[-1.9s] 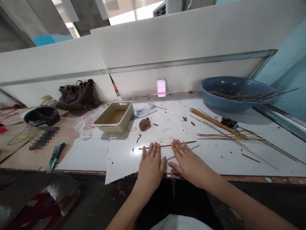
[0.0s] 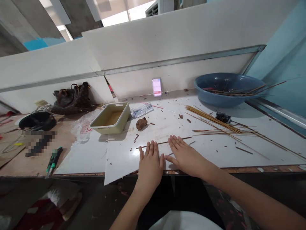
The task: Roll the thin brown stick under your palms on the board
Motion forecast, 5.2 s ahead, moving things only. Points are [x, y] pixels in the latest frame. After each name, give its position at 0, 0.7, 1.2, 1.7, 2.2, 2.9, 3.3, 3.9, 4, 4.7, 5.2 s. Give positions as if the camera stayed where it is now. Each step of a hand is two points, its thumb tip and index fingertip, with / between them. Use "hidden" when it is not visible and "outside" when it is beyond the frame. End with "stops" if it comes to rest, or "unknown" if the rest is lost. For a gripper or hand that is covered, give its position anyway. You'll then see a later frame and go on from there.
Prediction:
left hand: [161, 154]/[157, 143] [164, 150]/[160, 139] [165, 150]/[161, 140] [163, 149]/[160, 139] [164, 151]/[159, 141] [163, 147]/[159, 138] [165, 161]/[162, 147] [160, 160]/[158, 146] [158, 158]/[155, 145] [156, 152]/[151, 141] [155, 152]/[150, 142]
right hand: [164, 157]/[167, 139] [166, 153]/[166, 138] [167, 154]/[167, 139] [167, 153]/[168, 138] [168, 156]/[170, 140] [167, 150]/[170, 137] [169, 163]/[171, 144] [168, 159]/[169, 141] [168, 159]/[169, 141] [167, 154]/[168, 136] [167, 155]/[169, 137]

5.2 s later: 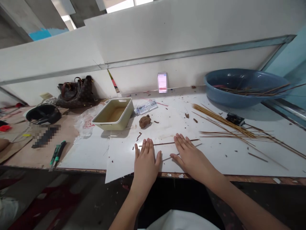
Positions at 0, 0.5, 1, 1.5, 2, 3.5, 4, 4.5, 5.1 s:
left hand: [158, 153]/[153, 141] [156, 154]/[153, 142] [156, 155]/[151, 143] [155, 152]/[151, 141] [155, 154]/[151, 142] [154, 154]/[153, 142] [154, 153]/[151, 142] [154, 152]/[151, 141] [152, 155]/[148, 144]

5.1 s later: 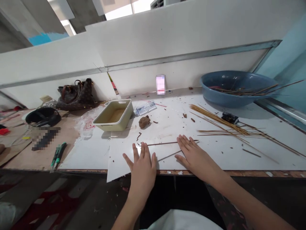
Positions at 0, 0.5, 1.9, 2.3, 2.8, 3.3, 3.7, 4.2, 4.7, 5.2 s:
left hand: [152, 153]/[148, 142] [170, 151]/[168, 138] [159, 161]/[159, 147] [156, 158]/[156, 144] [152, 155]/[153, 143] [151, 155]/[151, 143] [151, 150]/[149, 140] [150, 149]/[147, 139] [148, 147]/[146, 138] [163, 153]/[163, 141]
right hand: [175, 155]/[176, 136] [164, 156]/[165, 138] [170, 165]/[170, 144] [170, 161]/[171, 142] [171, 157]/[172, 140] [173, 156]/[173, 139] [172, 150]/[173, 134] [173, 150]/[173, 133] [173, 149]/[174, 133] [175, 153]/[174, 135]

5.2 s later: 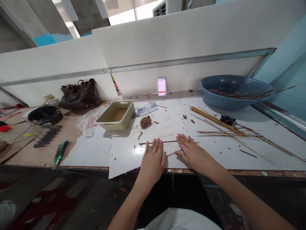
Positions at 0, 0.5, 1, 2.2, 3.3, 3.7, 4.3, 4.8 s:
left hand: [163, 152]/[164, 141] [163, 148]/[162, 138] [162, 146]/[160, 137] [161, 145]/[157, 136] [153, 146]/[147, 137] [151, 149]/[148, 140] [151, 146]/[148, 137] [150, 155]/[148, 144]
right hand: [175, 152]/[174, 135] [164, 152]/[165, 138] [164, 148]/[166, 136] [164, 146]/[167, 133] [167, 149]/[169, 137] [168, 152]/[171, 138] [168, 147]/[170, 135] [171, 156]/[170, 141]

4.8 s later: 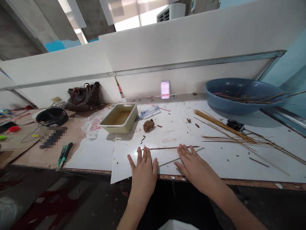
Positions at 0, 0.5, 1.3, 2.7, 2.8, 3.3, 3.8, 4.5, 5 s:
left hand: [153, 159]/[151, 148] [151, 157]/[149, 146] [152, 150]/[149, 140] [166, 153]/[162, 143] [166, 155]/[163, 144] [163, 152]/[162, 143] [163, 152]/[161, 141] [160, 159]/[159, 147] [160, 158]/[158, 146]
right hand: [175, 162]/[174, 146] [173, 159]/[175, 145] [171, 151]/[175, 139] [168, 151]/[171, 139] [168, 154]/[171, 141] [169, 153]/[171, 140] [168, 152]/[172, 139] [172, 163]/[174, 145] [172, 160]/[174, 143]

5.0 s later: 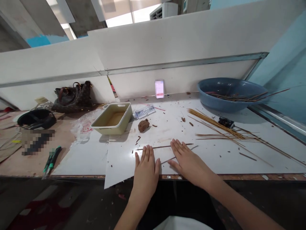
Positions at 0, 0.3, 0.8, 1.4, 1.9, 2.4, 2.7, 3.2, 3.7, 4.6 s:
left hand: [156, 158]/[153, 146] [158, 164]/[152, 151] [166, 157]/[161, 146] [167, 157]/[161, 146] [162, 156]/[160, 145] [160, 156]/[157, 144] [157, 153]/[156, 143] [156, 155]/[153, 144] [154, 158]/[152, 147] [152, 157]/[149, 146]
right hand: [167, 159]/[169, 142] [169, 156]/[169, 140] [172, 156]/[169, 141] [171, 158]/[171, 142] [172, 157]/[172, 140] [174, 154]/[173, 140] [174, 152]/[173, 139] [174, 155]/[175, 140] [175, 159]/[175, 142] [175, 158]/[175, 141]

